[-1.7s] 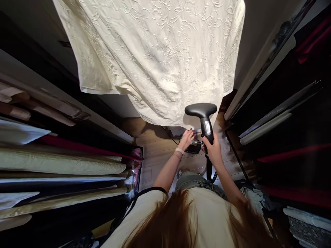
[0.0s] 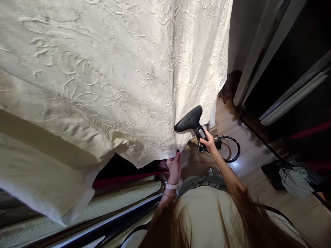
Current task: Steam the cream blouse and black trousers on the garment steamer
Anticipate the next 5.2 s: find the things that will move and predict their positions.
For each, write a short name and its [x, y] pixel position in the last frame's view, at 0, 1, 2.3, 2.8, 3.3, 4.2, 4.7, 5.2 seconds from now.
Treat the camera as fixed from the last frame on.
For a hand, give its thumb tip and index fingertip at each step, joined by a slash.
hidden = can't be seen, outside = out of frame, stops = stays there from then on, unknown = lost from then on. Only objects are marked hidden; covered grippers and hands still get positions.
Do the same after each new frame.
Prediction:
black garment steamer nozzle: [194, 124] [189, 136] [180, 145] [182, 139] [185, 138] [191, 128] [218, 123] [279, 126]
cream embroidered blouse: [129, 72] [137, 83] hidden hidden [123, 62] [112, 52] [129, 54] [144, 55]
left hand: [179, 151]/[176, 151] [171, 158]/[167, 157] unknown
right hand: [198, 140]/[200, 138] [194, 145]/[195, 143] [187, 154]/[189, 147] [190, 150]/[193, 144] [192, 147]/[196, 141] [198, 139]/[202, 134] [224, 134]/[227, 131] [273, 135]/[273, 136]

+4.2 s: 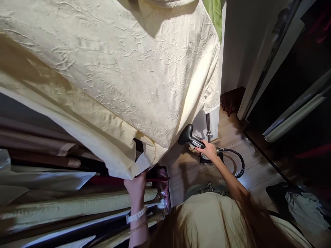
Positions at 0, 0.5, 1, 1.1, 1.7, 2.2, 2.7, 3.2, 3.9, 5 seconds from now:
black garment steamer nozzle: [190, 138] [215, 136] [275, 143] [283, 149] [266, 148] [200, 164] [170, 179] [172, 168] [169, 166] [181, 145]
cream embroidered blouse: [134, 76] [146, 77] [157, 78] [165, 74] [187, 72] [168, 89] [157, 96] [157, 94] [153, 93] [150, 88]
right hand: [195, 149]/[199, 144] [220, 147]/[223, 144] [267, 152]/[270, 154] [274, 156]/[275, 159] [264, 161]/[265, 162] [214, 174]/[212, 165] [190, 182]/[186, 172] [188, 172]/[185, 164] [185, 168]/[184, 161] [195, 155]/[195, 150]

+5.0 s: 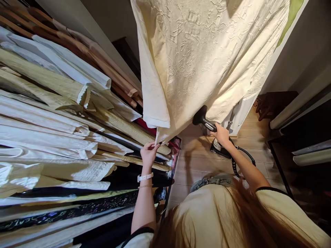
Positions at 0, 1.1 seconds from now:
black garment steamer nozzle: [203, 119] [276, 145]
cream embroidered blouse: [199, 59] [237, 52]
left hand: [160, 145]/[158, 144] [209, 107]/[206, 111]
right hand: [211, 132]/[213, 128] [263, 155]/[266, 159]

